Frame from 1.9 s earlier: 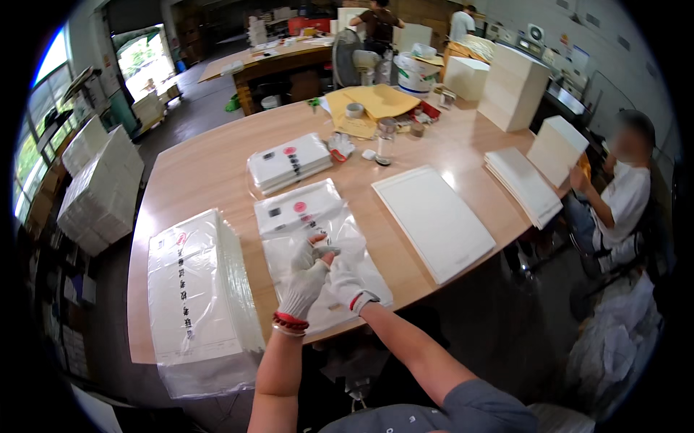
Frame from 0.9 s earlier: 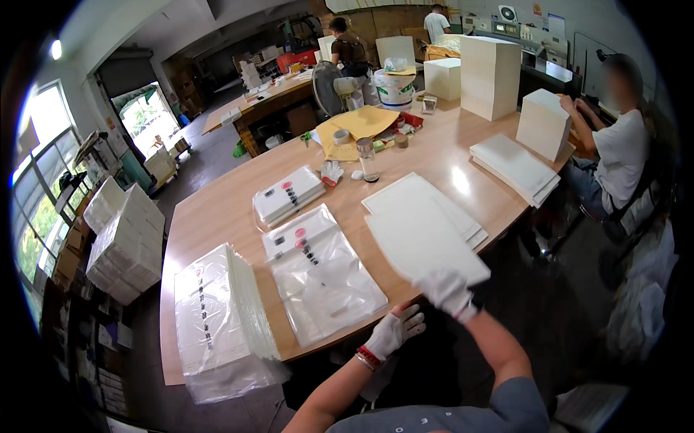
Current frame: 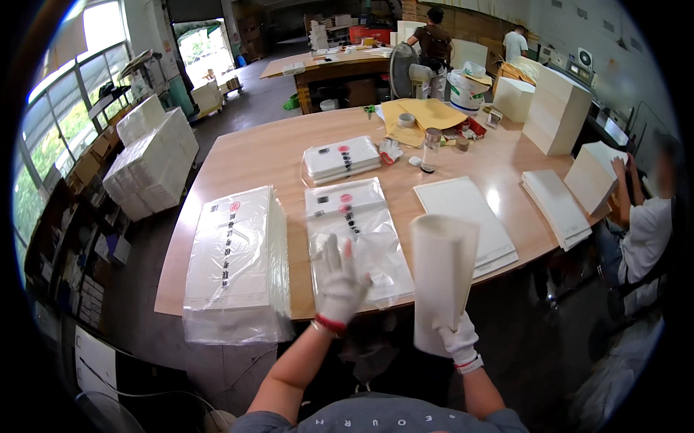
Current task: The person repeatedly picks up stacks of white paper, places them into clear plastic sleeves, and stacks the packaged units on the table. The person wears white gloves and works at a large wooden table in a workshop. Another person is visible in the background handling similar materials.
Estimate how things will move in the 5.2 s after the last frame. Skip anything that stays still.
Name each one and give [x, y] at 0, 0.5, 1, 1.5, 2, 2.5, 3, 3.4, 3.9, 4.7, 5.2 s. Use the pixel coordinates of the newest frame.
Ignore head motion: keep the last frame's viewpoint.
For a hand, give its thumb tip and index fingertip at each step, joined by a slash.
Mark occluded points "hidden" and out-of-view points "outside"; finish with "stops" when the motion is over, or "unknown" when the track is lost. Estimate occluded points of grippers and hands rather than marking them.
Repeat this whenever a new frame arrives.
white paper set: [442, 281] [381, 292] [367, 317] [358, 323] [346, 317] [278, 276] [231, 249] stops
clear printed plastic sleeve: [356, 242] [373, 251] [367, 263] [364, 321] [352, 325] [282, 285] [230, 258] stops
left hand: [365, 273]/[354, 244] [404, 300]/[407, 276] [328, 295]/[327, 288] [326, 374]/[319, 369] [307, 396]/[310, 396] [240, 363]/[251, 363] [227, 351]/[228, 347] [358, 297]/[356, 290] [361, 274]/[360, 273] [370, 260]/[365, 241] [359, 303]/[354, 283]
right hand: [439, 325]/[442, 313] [411, 302]/[424, 290] [410, 291]/[420, 269] [411, 368]/[419, 338] [425, 391]/[418, 376] [343, 331]/[335, 319] [304, 338]/[302, 340] [388, 347]/[383, 348] [373, 281]/[369, 280] [359, 299]/[355, 291] [457, 265]/[465, 248]

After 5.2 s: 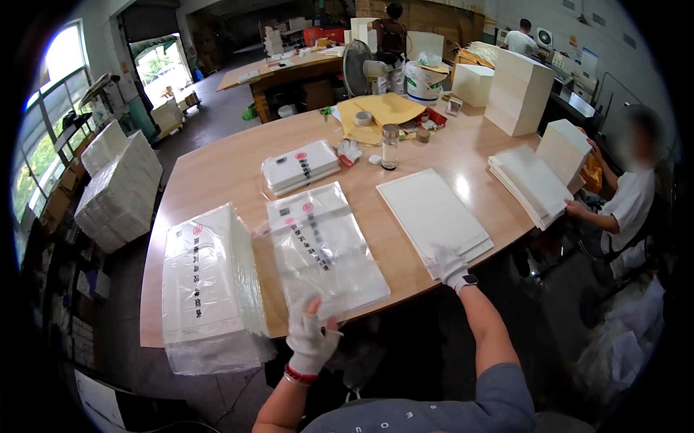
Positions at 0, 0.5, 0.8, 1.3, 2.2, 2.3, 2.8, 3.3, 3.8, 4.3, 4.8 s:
white paper set: [433, 219] [425, 275] [421, 291] [421, 284] [345, 306] [343, 309] [344, 332] [341, 334] [333, 334] [189, 278] [195, 275]
clear printed plastic sleeve: [320, 258] [321, 260] [321, 260] [316, 261] [313, 250] [320, 246] [332, 278] [343, 341] [337, 342] [192, 287] [196, 286]
left hand: [330, 318]/[320, 299] [400, 306]/[406, 307] [392, 339]/[382, 317] [360, 300]/[347, 276] [347, 295]/[350, 279] [326, 294]/[331, 280] [306, 345]/[300, 336] [319, 411]/[319, 405] [329, 404]/[326, 403] [169, 357]/[169, 354] [160, 303]/[165, 312]
right hand: [428, 261]/[434, 243] [417, 318]/[417, 313] [446, 305]/[438, 305] [422, 314]/[424, 306] [373, 278]/[388, 257] [374, 272]/[384, 252] [391, 322]/[394, 294] [407, 392]/[402, 382] [397, 367]/[384, 362] [243, 342]/[249, 350] [223, 277]/[241, 272]

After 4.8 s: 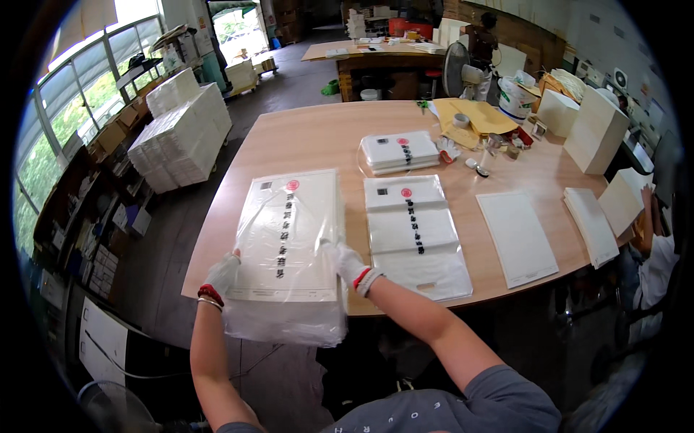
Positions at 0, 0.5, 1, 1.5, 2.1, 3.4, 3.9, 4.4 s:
white paper set: [516, 237] [516, 237] [516, 237] [516, 237] [516, 237] [520, 242] [493, 301] [501, 293]
left hand: [234, 253]/[233, 263] [238, 249]/[232, 250] [346, 357]/[343, 343] [418, 289]/[411, 285] [403, 232]/[407, 236] [476, 319]/[478, 313] [469, 331]/[459, 311] [441, 263]/[437, 238]
right hand: [323, 242]/[337, 240] [317, 240]/[333, 234] [351, 374]/[350, 348] [437, 349]/[432, 345] [439, 269]/[432, 260] [512, 291]/[515, 288] [507, 319]/[498, 315] [499, 317]/[497, 314]

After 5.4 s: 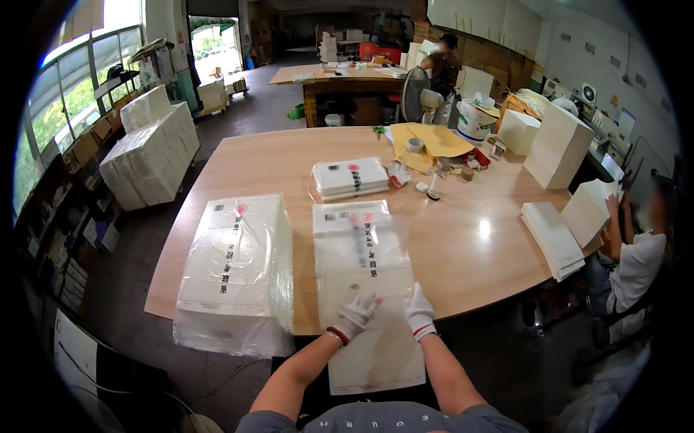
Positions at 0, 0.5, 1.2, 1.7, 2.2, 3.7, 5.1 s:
white paper set: [372, 325] [375, 343] [375, 344] [280, 259] [235, 251] stops
clear printed plastic sleeve: [369, 265] [376, 293] [375, 351] [281, 274] [233, 260] stops
left hand: [369, 309]/[379, 296] [328, 337]/[326, 328] [331, 408]/[334, 408] [230, 364]/[232, 364] [194, 340]/[193, 335] [278, 335]/[270, 335] [343, 382]/[342, 371]
right hand: [407, 297]/[419, 282] [416, 336]/[430, 315] [439, 413]/[433, 402] [342, 330]/[336, 319] [307, 325]/[298, 324] [456, 283]/[453, 282] [454, 287]/[453, 284]

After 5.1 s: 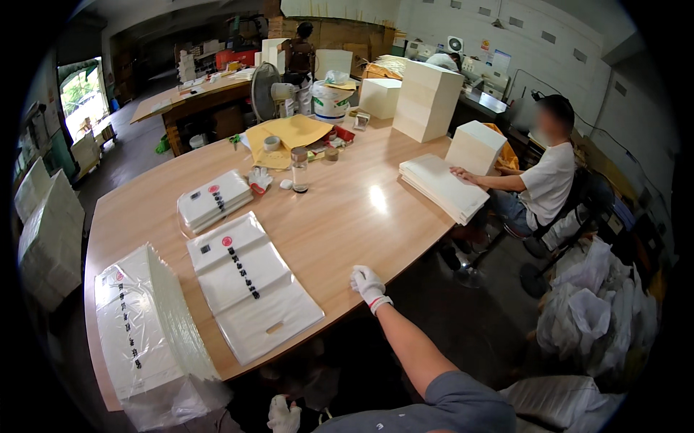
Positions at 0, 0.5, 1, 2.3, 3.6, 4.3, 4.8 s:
white paper set: [445, 184] [445, 184] [374, 220] [366, 234] [373, 236] [377, 233] [366, 310]
thick stack of white paper: [444, 189] [444, 189] [378, 231] [370, 237] stops
left hand: [295, 405]/[288, 396] [293, 403]/[287, 397] [288, 393]/[284, 387] [271, 324]/[267, 322] [250, 328]/[238, 309] [341, 367]/[345, 357] [345, 346]/[339, 326]
right hand: [354, 272]/[352, 269] [376, 299]/[370, 296] [400, 222]/[402, 215] [350, 312]/[345, 305] [381, 298]/[382, 277] [383, 278]/[386, 265] [404, 304]/[395, 310]

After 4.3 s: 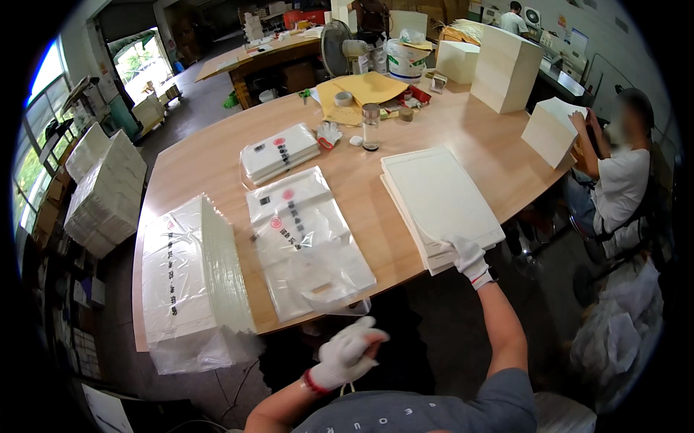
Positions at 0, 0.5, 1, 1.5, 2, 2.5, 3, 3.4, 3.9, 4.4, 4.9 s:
white paper set: [441, 202] [416, 284] [411, 269] [342, 307] [339, 323] [328, 341] [319, 327] [165, 269] [174, 276] stops
clear printed plastic sleeve: [307, 254] [307, 254] [307, 254] [307, 256] [322, 268] [332, 344] [325, 336] [171, 282] [176, 286] stops
left hand: [375, 344]/[382, 334] [386, 319]/[385, 297] [323, 286]/[292, 260] [357, 304]/[354, 280] [289, 315]/[285, 309] [320, 418]/[318, 412] [319, 397]/[316, 398] [150, 353]/[152, 349] [284, 361]/[283, 358] [319, 277]/[316, 278] [287, 248]/[290, 245]
right hand: [440, 252]/[445, 239] [456, 285]/[445, 289] [412, 316]/[414, 303] [369, 297]/[378, 273] [370, 294]/[374, 267] [399, 397]/[394, 383] [404, 352]/[396, 346] [240, 342]/[232, 336] [318, 359]/[314, 357] [352, 328]/[349, 325] [347, 286]/[355, 273]

